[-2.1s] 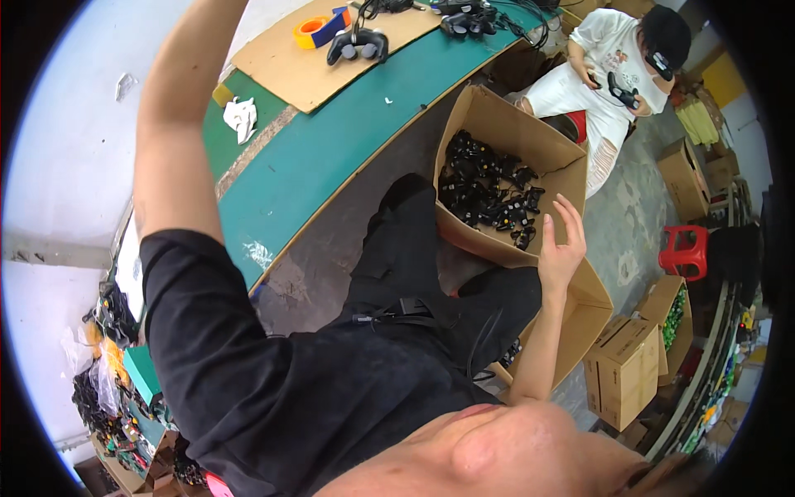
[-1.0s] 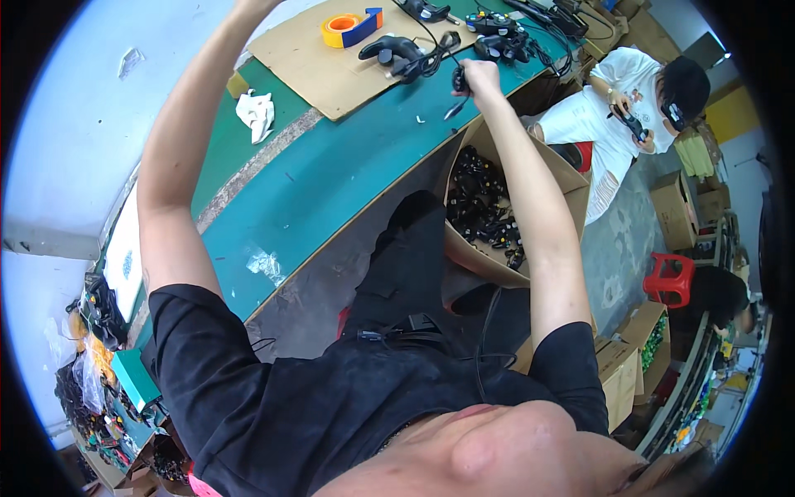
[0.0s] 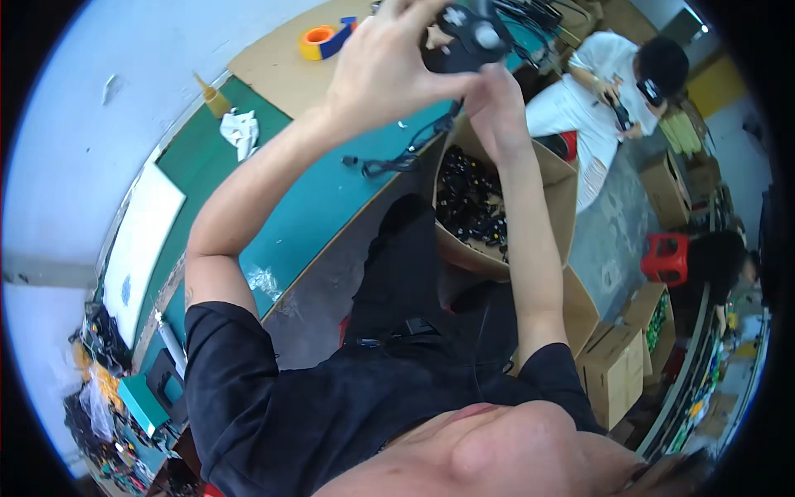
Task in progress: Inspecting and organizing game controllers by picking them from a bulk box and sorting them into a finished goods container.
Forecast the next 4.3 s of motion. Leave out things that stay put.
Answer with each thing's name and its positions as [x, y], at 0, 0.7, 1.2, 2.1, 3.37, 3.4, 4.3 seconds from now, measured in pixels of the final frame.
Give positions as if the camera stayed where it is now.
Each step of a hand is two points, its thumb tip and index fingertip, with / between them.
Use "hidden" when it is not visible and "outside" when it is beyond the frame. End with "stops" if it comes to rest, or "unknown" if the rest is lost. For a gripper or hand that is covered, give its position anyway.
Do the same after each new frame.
black wired game controller: [465, 37] [645, 212] [642, 231] [624, 231] [565, 260] [566, 259] [555, 345]
left hand: [479, 76]/outside [543, 273]/[537, 279] [521, 246]/[522, 270] [508, 214]/[517, 202] [560, 256]/[566, 239] [560, 255]/[565, 237] [533, 306]/[538, 302]
right hand: [496, 60]/[472, 44] [654, 237]/[661, 215] [644, 249]/[662, 235] [612, 246]/[621, 243] [572, 267]/[573, 250] [573, 267]/[574, 250] [544, 348]/[556, 343]

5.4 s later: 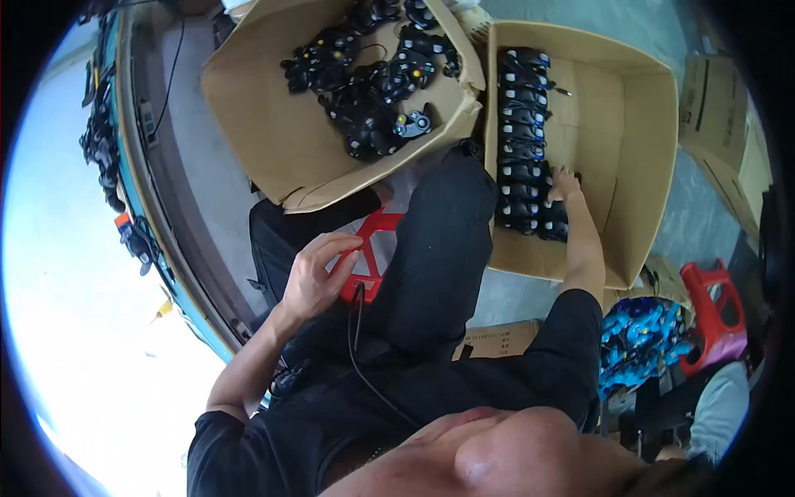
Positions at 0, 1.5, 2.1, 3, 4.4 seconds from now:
black wired game controller: [137, 246] [137, 246] [125, 248] [82, 336] [176, 386]
left hand: [355, 258]/[359, 245] [161, 213]/[156, 205] [141, 254]/[126, 248] [243, 370]/[274, 356] [187, 390]/[147, 329]
right hand: [552, 201]/[556, 171] [559, 182]/[575, 158] [153, 240]/[123, 230] [93, 326]/[83, 288] [213, 374]/[193, 378]

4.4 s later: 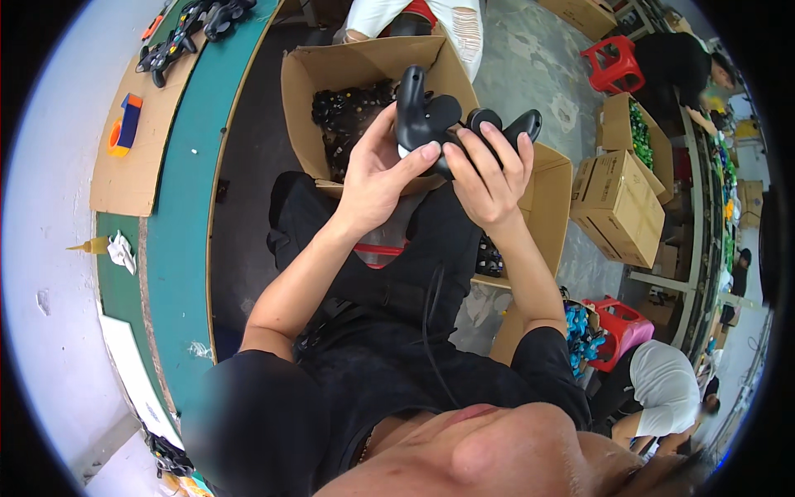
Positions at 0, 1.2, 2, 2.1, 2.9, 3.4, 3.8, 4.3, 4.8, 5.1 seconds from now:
black wired game controller: [457, 130] [485, 230] hidden hidden hidden hidden hidden hidden hidden hidden
black wired game controller: [227, 16] hidden hidden hidden [189, 18] [341, 86] [395, 116] [436, 102] [441, 120] [440, 122]
left hand: [436, 149]/[421, 98] [406, 188]/[402, 186] [377, 152]/[374, 146] [342, 116]/[339, 109] [188, 36]/[187, 32] [283, 137]/[261, 91] [368, 130]/[371, 101] [359, 140]/[362, 155] [390, 140]/[401, 151] [415, 133]/[415, 102]
right hand: [453, 155]/[444, 146] [490, 239]/[491, 223] [488, 243]/[496, 218] [489, 239]/[497, 214] [443, 90]/[446, 72] [322, 75]/[314, 62] [382, 104]/[374, 86] [455, 88]/[438, 82] [473, 98]/[450, 98] [456, 119]/[461, 104]

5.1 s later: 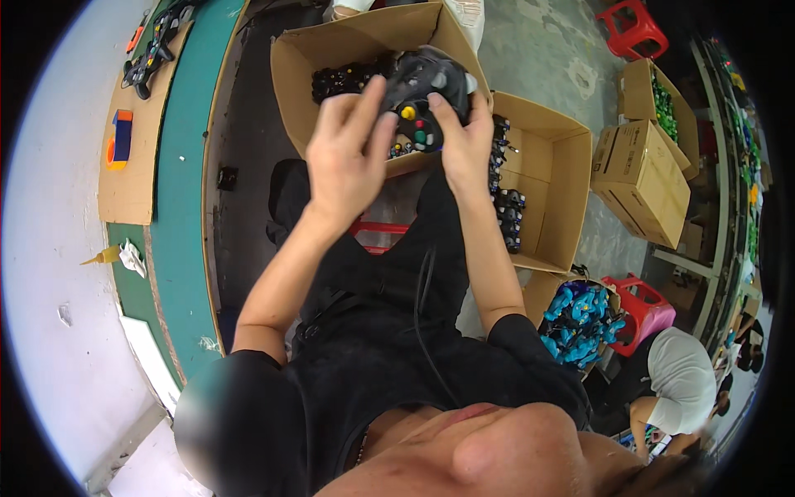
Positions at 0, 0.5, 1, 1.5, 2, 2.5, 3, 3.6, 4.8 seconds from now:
black wired game controller: [426, 99] [528, 154] [500, 195] [499, 201] hidden hidden hidden hidden hidden
black wired game controller: [142, 70] [142, 70] [142, 70] [142, 70] [142, 70] [142, 70] [145, 65] [74, 131] [400, 219]
left hand: [388, 120]/[382, 85] [458, 160]/[465, 137] [405, 162]/[410, 152] [412, 162]/[416, 154] [379, 144]/[382, 133] [233, 85]/[233, 78] [158, 72]/[147, 64] [58, 111]/[47, 112] [347, 164]/[345, 168]
right hand: [439, 97]/[447, 78] [519, 163]/[532, 146] [510, 191]/[510, 184] [503, 202]/[507, 189] [505, 204]/[508, 185] [508, 196]/[511, 182] [508, 185]/[519, 172] [404, 87]/[402, 72] [404, 230]/[384, 198]

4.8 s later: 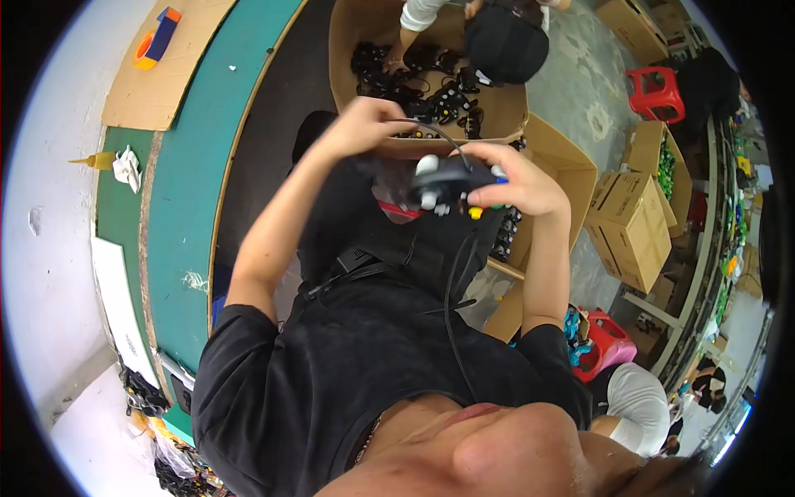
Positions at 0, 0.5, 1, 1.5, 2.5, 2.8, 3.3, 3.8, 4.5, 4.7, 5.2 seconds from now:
black wired game controller: [455, 186] [500, 115] [507, 118] [540, 150] [514, 186] [512, 190] [511, 190] [517, 204] hidden hidden hidden
left hand: [413, 123]/[405, 127] [445, 173]/[460, 162] [479, 133]/[484, 96] [515, 160]/[511, 153] [458, 156]/[458, 155] [460, 157]/[459, 155] [457, 161]/[456, 158] [459, 158]/[458, 156] outside outside outside
right hand: [470, 193]/[452, 161] [523, 122]/[494, 102] [509, 130]/[512, 106] [503, 182]/[517, 153] [516, 198]/[520, 184] [508, 200]/[514, 191] [509, 202]/[507, 193] [508, 203]/[508, 197] [512, 200]/[523, 189] [505, 217]/[512, 208] [535, 132]/[541, 116]

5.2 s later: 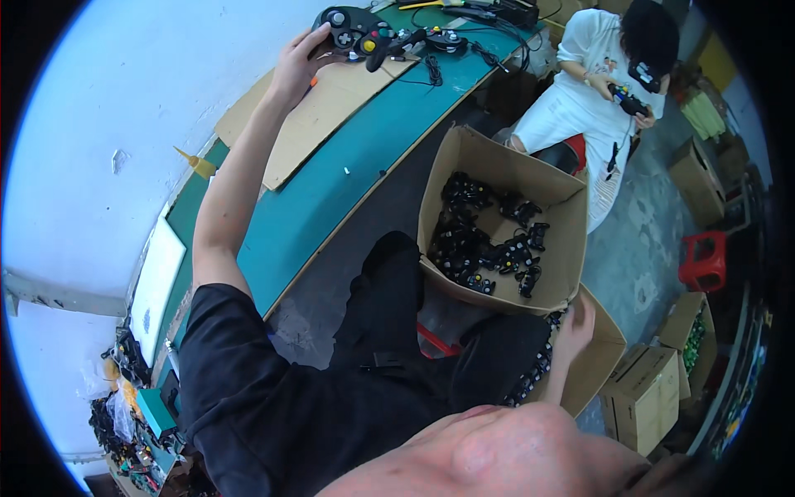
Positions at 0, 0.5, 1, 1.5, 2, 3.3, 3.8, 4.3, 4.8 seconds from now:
black wired game controller: [354, 34] [512, 190] [611, 288] [658, 384] [659, 367] [559, 311] [566, 346] [571, 369] [579, 377]
black wired game controller: [627, 101] [627, 101] [627, 101] [627, 101] [627, 101] [627, 101] [627, 101] [613, 159] [592, 248]
left hand: [321, 31]/[336, 31] [446, 110]/[493, 129] [530, 364]/[522, 361] [472, 269]/[472, 282] [458, 368]/[483, 373] [536, 331]/[556, 314] [593, 226]/[577, 208] [609, 163]/[596, 160] [566, 237]/[567, 189]
right hand: [570, 311]/[579, 298] [532, 198]/[524, 155] [628, 320]/[626, 285] [658, 374]/[670, 363] [667, 359]/[661, 352] [565, 325]/[564, 308] [581, 357]/[573, 345] [585, 382]/[579, 372] [591, 387]/[587, 377]

